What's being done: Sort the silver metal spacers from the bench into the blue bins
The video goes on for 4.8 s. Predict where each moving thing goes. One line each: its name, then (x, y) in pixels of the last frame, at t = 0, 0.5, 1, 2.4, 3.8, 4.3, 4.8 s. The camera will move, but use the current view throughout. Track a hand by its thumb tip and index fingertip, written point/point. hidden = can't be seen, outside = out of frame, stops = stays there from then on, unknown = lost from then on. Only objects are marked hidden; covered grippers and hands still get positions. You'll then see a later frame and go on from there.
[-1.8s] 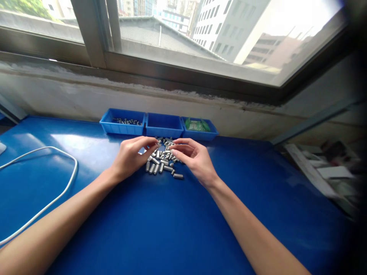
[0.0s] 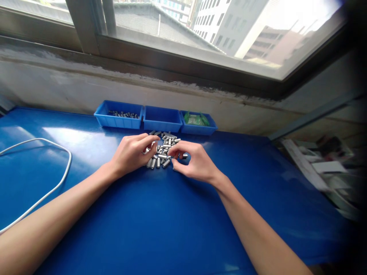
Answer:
left hand: (155, 143)/(159, 141) (154, 145)/(159, 142) (154, 145)/(159, 142) (165, 154)/(174, 146) (158, 141)/(160, 140) (163, 149)/(168, 141) (167, 150)/(166, 145)
right hand: (176, 160)/(170, 158) (172, 161)/(171, 159) (163, 164)/(164, 164) (171, 147)/(180, 143) (170, 156)/(168, 157) (173, 142)/(175, 143) (170, 145)/(172, 146)

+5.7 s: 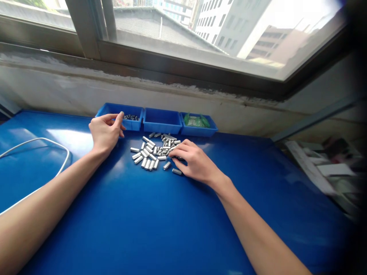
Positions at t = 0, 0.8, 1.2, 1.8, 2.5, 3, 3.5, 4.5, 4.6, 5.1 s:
small silver metal spacer: hidden (172, 145) (171, 145) (166, 146) (133, 116) (136, 118) hidden hidden hidden hidden
left hand: (125, 112)/(125, 119) (161, 149)/(163, 142) (166, 152)/(165, 145) (163, 154)/(167, 149) (137, 117)/(133, 124) (138, 117)/(136, 127) (149, 127)/(143, 137) (158, 139)/(157, 142) (161, 144)/(162, 143) (168, 152)/(166, 149)
right hand: (174, 158)/(169, 158) (173, 145)/(178, 143) (172, 146)/(176, 147) (167, 146)/(173, 146) (171, 149)/(170, 149) (169, 156)/(164, 154) (169, 155)/(163, 155) (171, 143)/(174, 140) (172, 142)/(176, 137) (169, 146)/(175, 140)

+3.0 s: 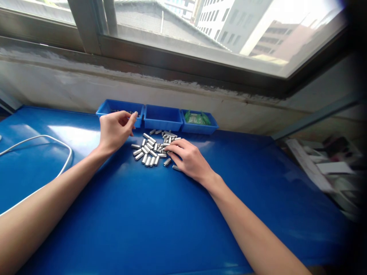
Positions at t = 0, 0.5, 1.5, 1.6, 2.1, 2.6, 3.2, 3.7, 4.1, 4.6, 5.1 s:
small silver metal spacer: hidden hidden (173, 139) (174, 138) (169, 142) (165, 141) (132, 113) hidden hidden hidden hidden
small silver metal spacer: hidden hidden hidden hidden hidden hidden hidden hidden (173, 140) (167, 141) (138, 112)
left hand: (139, 114)/(137, 124) (150, 124)/(144, 134) (159, 135)/(158, 139) (162, 141)/(163, 140) (168, 148)/(166, 145) (166, 142)/(163, 140) (135, 111)/(130, 114) (153, 133)/(151, 133) (152, 136)/(153, 130) (163, 147)/(166, 139) (141, 115)/(139, 117)
right hand: (170, 153)/(164, 151) (170, 152)/(164, 152) (172, 140)/(175, 137) (173, 139)/(177, 134) (170, 143)/(175, 136) (170, 141)/(170, 138) (173, 154)/(168, 154) (172, 155)/(166, 154) (174, 140)/(175, 138) (168, 141)/(170, 139) (175, 153)/(174, 152)

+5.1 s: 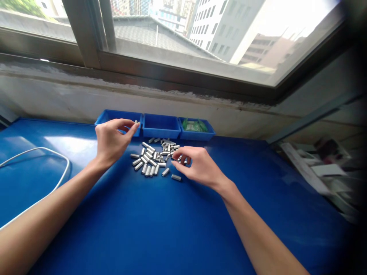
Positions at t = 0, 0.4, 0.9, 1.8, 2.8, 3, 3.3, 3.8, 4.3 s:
small silver metal spacer: hidden hidden (169, 152) (165, 154) (122, 118) (129, 121) hidden hidden hidden
left hand: (140, 125)/(137, 127) (135, 127)/(134, 124) (154, 147)/(160, 144) (164, 155)/(165, 155) (125, 118)/(124, 118) (133, 121)/(132, 123) (152, 138)/(150, 138) (163, 156)/(166, 150) (163, 151)/(164, 150)
right hand: (174, 162)/(173, 161) (178, 168)/(169, 166) (170, 152)/(169, 150) (165, 155)/(166, 153) (170, 163)/(164, 161) (170, 163)/(164, 163) (171, 161)/(165, 159) (171, 152)/(172, 145) (168, 152)/(167, 145)

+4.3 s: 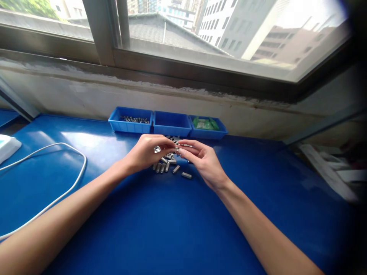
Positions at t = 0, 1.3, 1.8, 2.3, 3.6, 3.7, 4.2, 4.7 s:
small silver metal spacer: (177, 147) (187, 143) (179, 148) (143, 118) hidden hidden hidden hidden
small silver metal spacer: hidden hidden hidden hidden (177, 150) (177, 151) (157, 125) (142, 119)
left hand: (175, 149)/(176, 148) (173, 145)/(173, 142) (176, 148)/(176, 146) (147, 118)/(143, 115) (178, 154)/(177, 151) (178, 153)/(177, 151) (160, 129)/(156, 128) (146, 120)/(144, 118)
right hand: (180, 150)/(178, 143) (185, 144)/(183, 148) (182, 145)/(178, 151) (182, 156)/(177, 156) (178, 150)/(180, 150) (178, 150)/(179, 150) (177, 152)/(174, 151) (176, 156)/(166, 152)

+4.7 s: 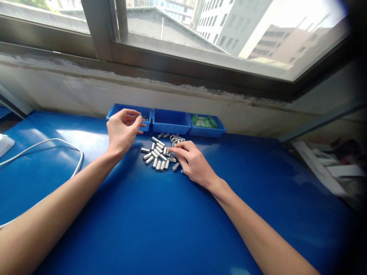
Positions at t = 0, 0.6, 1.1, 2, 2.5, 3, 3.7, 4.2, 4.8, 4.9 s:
small silver metal spacer: hidden hidden (179, 143) (176, 143) (139, 116) hidden hidden hidden hidden hidden
small silver metal spacer: hidden hidden hidden hidden hidden hidden (169, 149) (181, 142) (174, 142) (162, 132)
left hand: (146, 117)/(143, 115) (161, 125)/(158, 124) (173, 141)/(174, 134) (175, 144)/(172, 142) (142, 116)/(140, 116) (155, 127)/(158, 124) (159, 132)/(163, 128) (170, 143)/(172, 140) (174, 143)/(169, 141) (165, 133)/(160, 132)
right hand: (176, 153)/(165, 150) (173, 155)/(170, 154) (180, 144)/(179, 142) (179, 144)/(176, 143) (169, 160)/(165, 158) (172, 155)/(171, 156) (173, 152)/(167, 150) (182, 140)/(180, 142) (177, 145)/(175, 144) (176, 150)/(174, 148)

